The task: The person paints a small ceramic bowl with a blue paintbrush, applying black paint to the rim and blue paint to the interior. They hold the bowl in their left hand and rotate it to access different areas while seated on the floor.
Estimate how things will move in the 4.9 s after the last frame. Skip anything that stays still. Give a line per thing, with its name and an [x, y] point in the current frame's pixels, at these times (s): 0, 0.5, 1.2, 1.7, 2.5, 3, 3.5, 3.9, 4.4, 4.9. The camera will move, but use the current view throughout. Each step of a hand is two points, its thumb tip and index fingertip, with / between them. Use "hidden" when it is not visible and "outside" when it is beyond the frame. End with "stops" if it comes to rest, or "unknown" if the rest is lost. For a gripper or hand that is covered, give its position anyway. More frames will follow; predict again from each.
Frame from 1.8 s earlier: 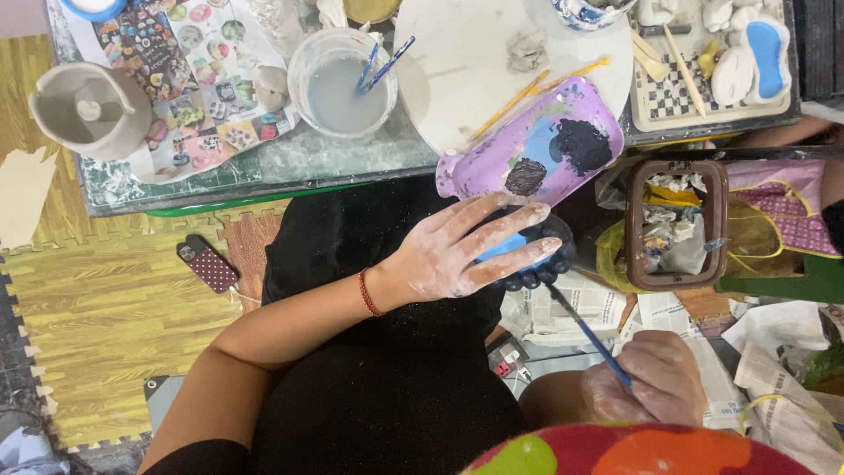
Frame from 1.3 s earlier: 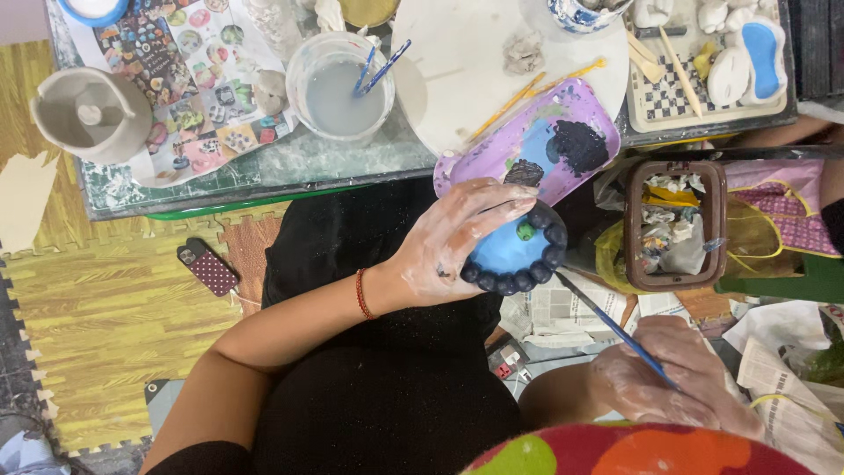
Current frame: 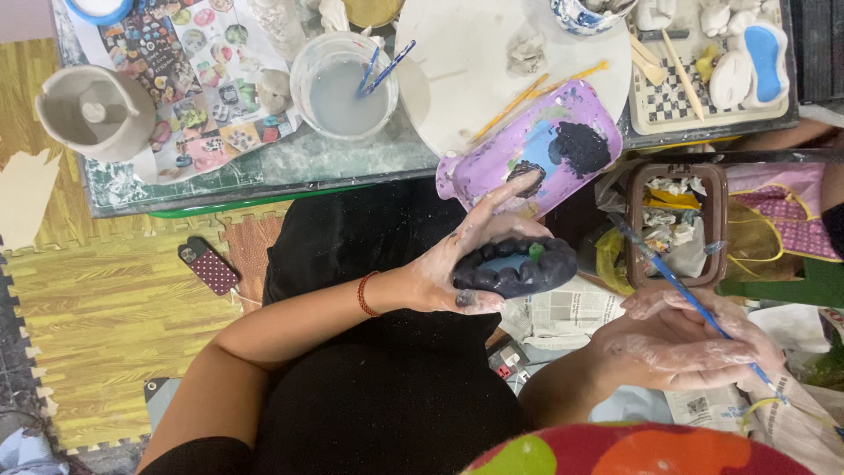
black and blue ceramic bowl: [514, 267] [514, 257] [519, 265] [513, 260] [512, 250] [507, 221] [507, 207] [507, 201] [519, 223] [512, 216]
bright blue paintbrush: [699, 309] [702, 342] [696, 342] [697, 328] [694, 307] [545, 327] [554, 317] [512, 314] [592, 250] [625, 251]
left hand: [503, 310]/[523, 180] [503, 313]/[509, 166] [483, 300]/[524, 174] [474, 282]/[528, 177] [464, 260]/[530, 178] [465, 243]/[501, 151] [475, 227]/[494, 149] [469, 225]/[495, 151] [450, 214]/[538, 177] [436, 190]/[533, 175]
right hand: [688, 311]/[744, 353] [685, 308]/[770, 361] [701, 310]/[765, 355] [687, 296]/[761, 350] [699, 282]/[765, 322] [543, 363]/[572, 371] [540, 336]/[563, 351] [523, 340]/[538, 348] [640, 263]/[633, 242] [684, 277]/[642, 253]

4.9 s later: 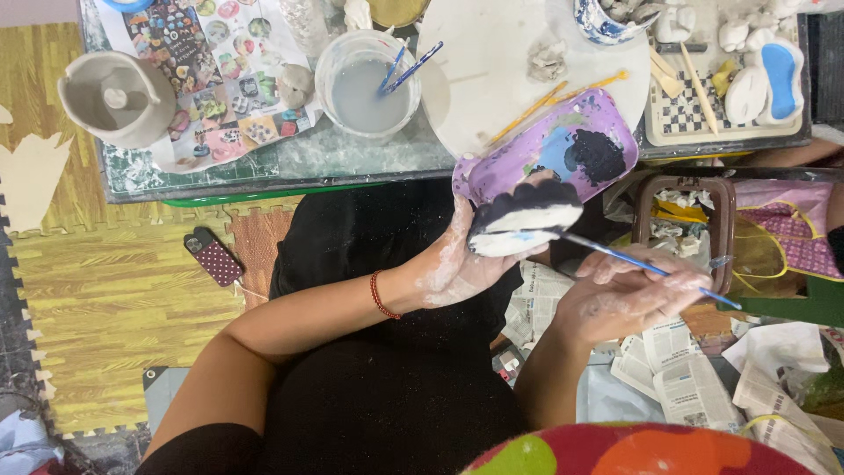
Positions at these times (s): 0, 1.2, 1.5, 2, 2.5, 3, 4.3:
black and blue ceramic bowl: [525, 220] [519, 214] [522, 213] [519, 218] [356, 132] outside outside
bright blue paintbrush: [633, 261] [550, 323] [536, 323] [670, 288] outside outside outside
left hand: [453, 191]/[547, 182] [452, 183]/[535, 193] [459, 183]/[531, 183] [456, 215]/[519, 178] [289, 155]/[353, 71] outside [279, 14]/outside
right hand: [691, 289]/[650, 264] [562, 359]/[587, 366] [548, 346]/[548, 337] [676, 328]/[725, 305] outside outside outside

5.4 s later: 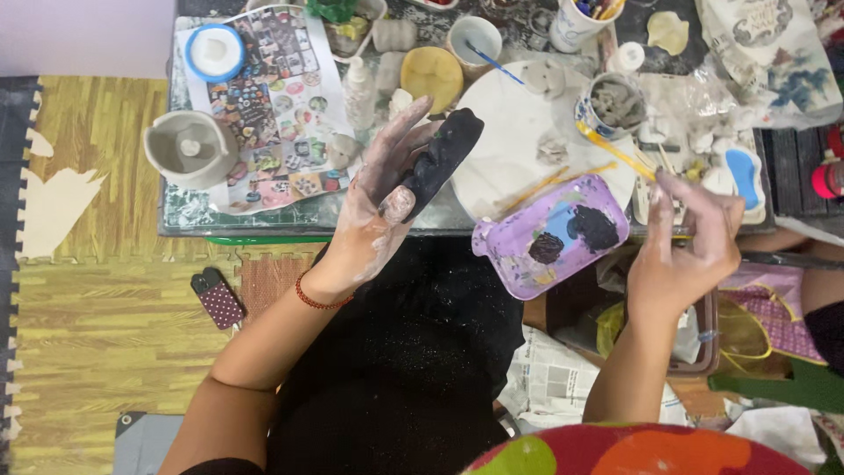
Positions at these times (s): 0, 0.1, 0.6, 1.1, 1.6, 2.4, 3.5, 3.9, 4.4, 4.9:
black and blue ceramic bowl: [439, 161] [449, 164] [422, 138] [376, 123] [375, 142] [365, 168] [402, 51] outside outside outside
yellow paintbrush: [617, 153] [625, 174] [554, 94] [527, 77] [507, 64] stops
dark blue white-speckled paintbrush: [460, 153] [460, 153] [460, 153] [460, 153] [433, 155] [518, 128] [437, 154] [462, 154] stops
left hand: [405, 198]/[419, 108] [416, 201]/[428, 110] [389, 174]/[398, 94] [344, 151]/[354, 84] [337, 160]/[366, 103] [319, 209]/[354, 118] [404, 87]/[370, 12] outside outside outside
right hand: [660, 197]/[663, 183] [664, 214]/[674, 206] [590, 119]/[590, 98] [504, 59]/[501, 44] [463, 150]/[462, 131] [575, 112]/[583, 115] [478, 118]/[469, 106] unknown

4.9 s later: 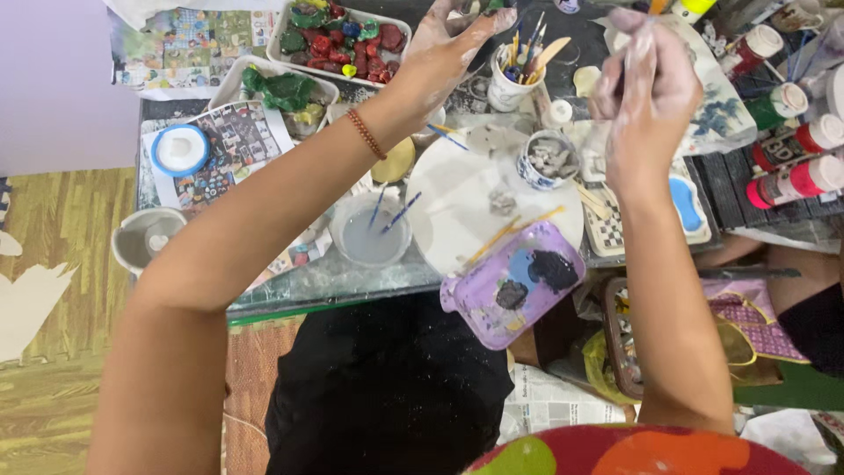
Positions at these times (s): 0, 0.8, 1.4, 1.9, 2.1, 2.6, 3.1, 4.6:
black and blue ceramic bowl: [475, 13] [513, 261] [488, 256] [506, 279] [503, 284] [496, 282] [493, 278] [484, 273]
long dark blue paintbrush: [650, 18] [618, 289] [626, 278] [627, 308] [647, 320] [623, 279] [624, 278] [603, 307]
purple paint palette tray: [516, 284] [516, 284] [516, 284] [516, 284] [516, 284] [516, 284] [516, 284] [492, 272]
left hand: [501, 23]/outside [527, 303]/[495, 220] [505, 301]/[460, 224] [505, 324]/[480, 238] [501, 325]/[477, 245] [499, 320]/[476, 251] [499, 317]/[473, 250] [492, 320]/[454, 244]
right hand: [647, 36]/[629, 27] [599, 276]/[598, 274] [580, 271]/[582, 272] [612, 303]/[600, 309] [628, 307]/[626, 312] [571, 272]/[576, 276] [582, 271]/[579, 275] [558, 288]/[556, 296]

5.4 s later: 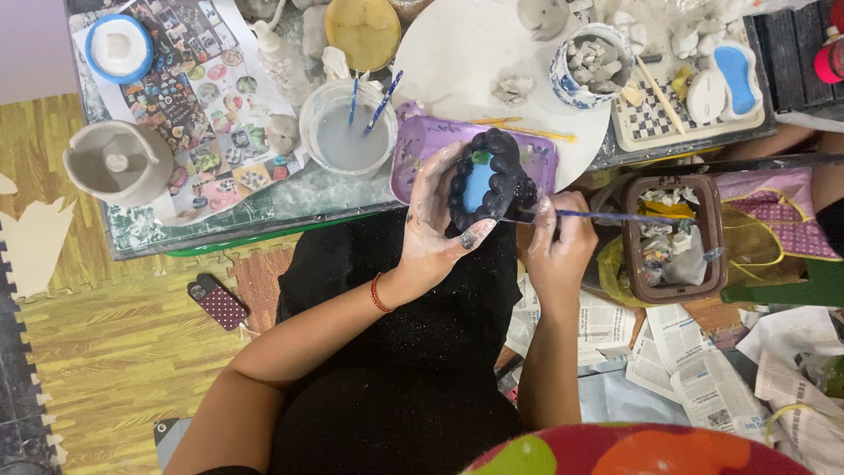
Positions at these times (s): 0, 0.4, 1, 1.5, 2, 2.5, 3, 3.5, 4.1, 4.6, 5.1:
black and blue ceramic bowl: [485, 181] [489, 188] [512, 247] [517, 251] [520, 255] [522, 255] [531, 269] [518, 245] [517, 243] [517, 241] [522, 265]
long dark blue paintbrush: [600, 216] [634, 215] [684, 316] [675, 318] [675, 324] [668, 327] [673, 324] [605, 350] [625, 362] [663, 353] [578, 365]
left hand: [491, 229]/[455, 147] [491, 236]/[459, 151] [500, 298]/[495, 198] [510, 308]/[503, 203] [511, 310]/[506, 206] [514, 306]/[507, 206] [512, 316]/[515, 217] [513, 297]/[491, 197] [508, 291]/[490, 197] [504, 286]/[496, 203] [476, 274]/[530, 244]
right hand: [550, 196]/[546, 204] [589, 199]/[578, 211] [635, 321]/[636, 302] [598, 318]/[598, 297] [595, 323]/[597, 300] [597, 323]/[610, 304] [601, 305]/[619, 301] [570, 314]/[618, 327] [560, 316]/[574, 310] [583, 310]/[586, 296] [542, 323]/[551, 319]

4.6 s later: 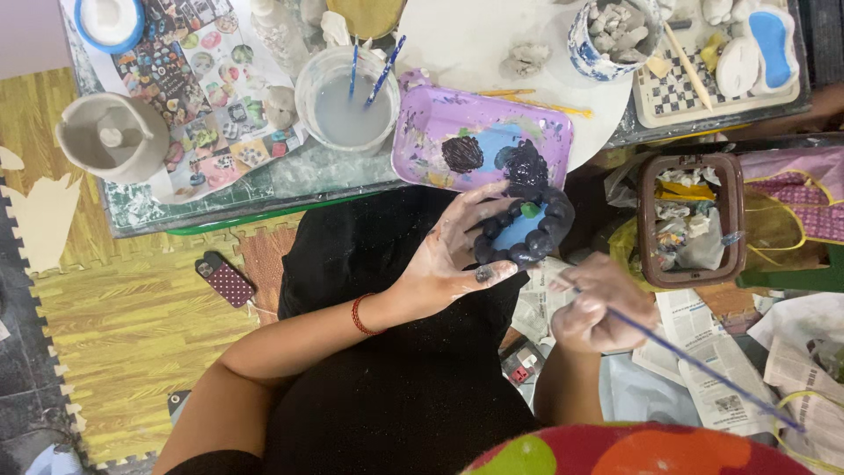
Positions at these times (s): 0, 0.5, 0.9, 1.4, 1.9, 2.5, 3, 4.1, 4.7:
black and blue ceramic bowl: [524, 228] [527, 253] [519, 240] [502, 217] [539, 244] [586, 255] [551, 274] [466, 167] [468, 166]
long dark blue paintbrush: [675, 350] [584, 358] [563, 352] [559, 278] [576, 294] [638, 317] [604, 335] [609, 218] [598, 218]
left hand: [508, 276]/[503, 187] [478, 263]/[537, 231] [473, 253]/[525, 213] [497, 283]/[459, 147] [512, 325]/[485, 178] [475, 210]/[494, 246] [483, 224]/[532, 220] [404, 171]/[432, 144] [405, 169]/[443, 147]
right hand: [591, 302]/[595, 288] [547, 314]/[556, 310] [529, 318]/[530, 310] [486, 286]/[566, 247] [505, 256]/[580, 224] [527, 279]/[579, 238] [506, 284]/[540, 241] [583, 183]/[588, 200] [573, 183]/[575, 200]

